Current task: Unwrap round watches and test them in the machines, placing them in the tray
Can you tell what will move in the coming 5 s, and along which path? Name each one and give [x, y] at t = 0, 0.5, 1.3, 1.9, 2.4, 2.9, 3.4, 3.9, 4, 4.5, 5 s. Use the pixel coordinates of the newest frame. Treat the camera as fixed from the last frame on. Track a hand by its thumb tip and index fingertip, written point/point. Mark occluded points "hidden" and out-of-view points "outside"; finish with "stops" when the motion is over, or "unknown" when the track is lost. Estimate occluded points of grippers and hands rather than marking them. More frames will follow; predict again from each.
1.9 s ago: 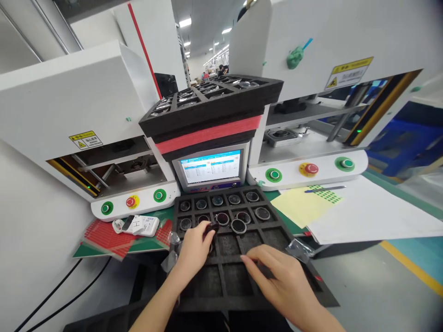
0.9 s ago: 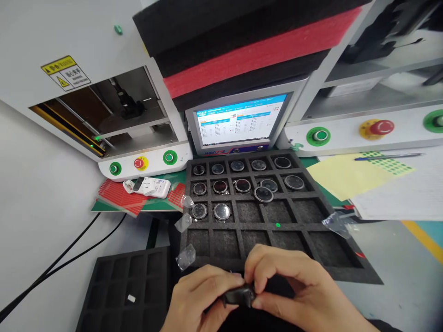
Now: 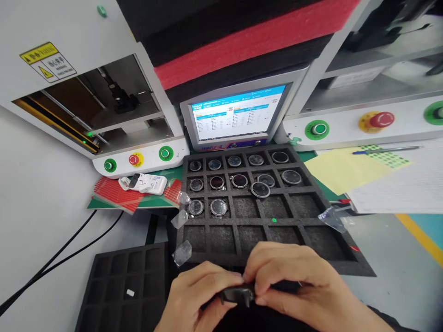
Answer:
round black watch: [237, 294] [241, 287] [260, 247] [237, 240] [246, 253] [250, 256] [255, 259] [241, 212] [246, 205] [244, 202] [245, 206]
clear plastic film: [333, 219] [333, 219] [333, 219] [359, 212] [265, 276] [257, 263] [260, 265] hidden hidden hidden hidden
left hand: [236, 297]/[247, 283] [239, 289]/[252, 275] unknown
right hand: [249, 294]/[257, 306] [261, 279]/[264, 267] [296, 255]/[284, 260] [366, 208]/[376, 203] [283, 266]/[298, 243] [271, 265]/[285, 246] [267, 254]/[285, 235] [310, 242]/[335, 236] [313, 245]/[338, 238] [441, 253]/outside [410, 254]/outside

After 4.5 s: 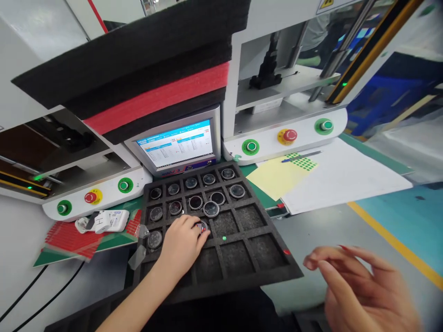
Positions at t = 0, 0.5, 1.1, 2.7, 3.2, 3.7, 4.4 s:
round black watch: [201, 227] [203, 232] [205, 239] stops
round black watch: [211, 209] [212, 211] [200, 290] [181, 321] outside [96, 312] [109, 303]
clear plastic film: [143, 231] [143, 231] [143, 231] [143, 231] [143, 231] [143, 231] [135, 251]
left hand: [206, 228]/[205, 228] [211, 208]/[217, 214] [200, 293]/[204, 284] [177, 327]/[190, 310] outside/[180, 312] [93, 318]/[89, 312] [101, 301]/[117, 295]
right hand: [313, 257]/[338, 252] [300, 261]/[321, 255] [215, 290]/[226, 272] unknown

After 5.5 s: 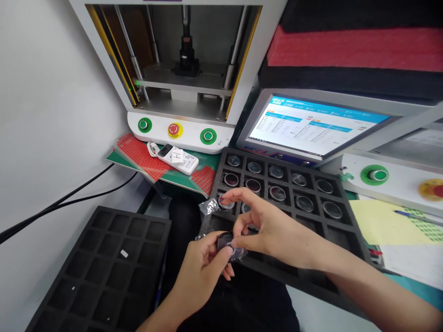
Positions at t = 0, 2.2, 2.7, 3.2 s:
round black watch: [228, 244] hidden hidden [318, 235]
left hand: [236, 247]/[241, 244] outside outside [155, 292]/[150, 301]

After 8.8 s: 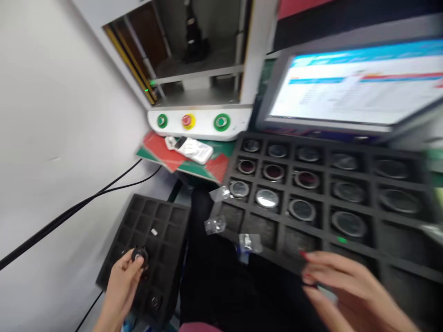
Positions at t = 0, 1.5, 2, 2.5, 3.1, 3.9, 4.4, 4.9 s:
round black watch: [140, 257] outside outside outside [299, 317] [297, 314] [276, 279] [224, 241]
left hand: [151, 256]/[150, 258] outside outside outside outside/[314, 319] [324, 328]/[320, 317] [287, 290]/[298, 276] [237, 243]/[233, 236]

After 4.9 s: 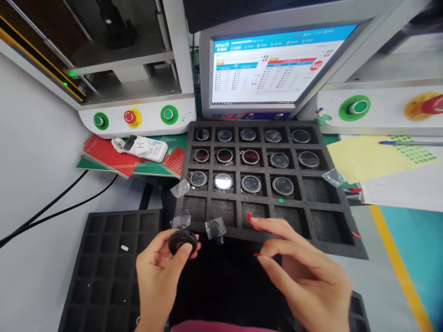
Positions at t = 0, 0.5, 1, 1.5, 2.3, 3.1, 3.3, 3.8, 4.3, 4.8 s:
round black watch: [183, 243] [240, 248] [251, 251] [255, 249] [249, 244] [263, 273] [262, 273] [268, 281] [262, 269] [252, 261]
left hand: [196, 241]/[191, 235] [229, 260]/[232, 230] [243, 275]/[240, 228] [240, 274]/[238, 227] [230, 259]/[242, 237] [253, 283]/[256, 265] [250, 282]/[257, 263] [242, 291]/[256, 268] [241, 285]/[250, 257] [233, 274]/[248, 253]
right hand: [255, 247]/[258, 261] [240, 258]/[243, 271] [239, 262]/[240, 273] [238, 263]/[240, 275] [236, 255]/[256, 239] [252, 277]/[243, 275] [257, 282]/[247, 271] [246, 286]/[251, 273] [255, 287]/[242, 276] [244, 270]/[233, 269]

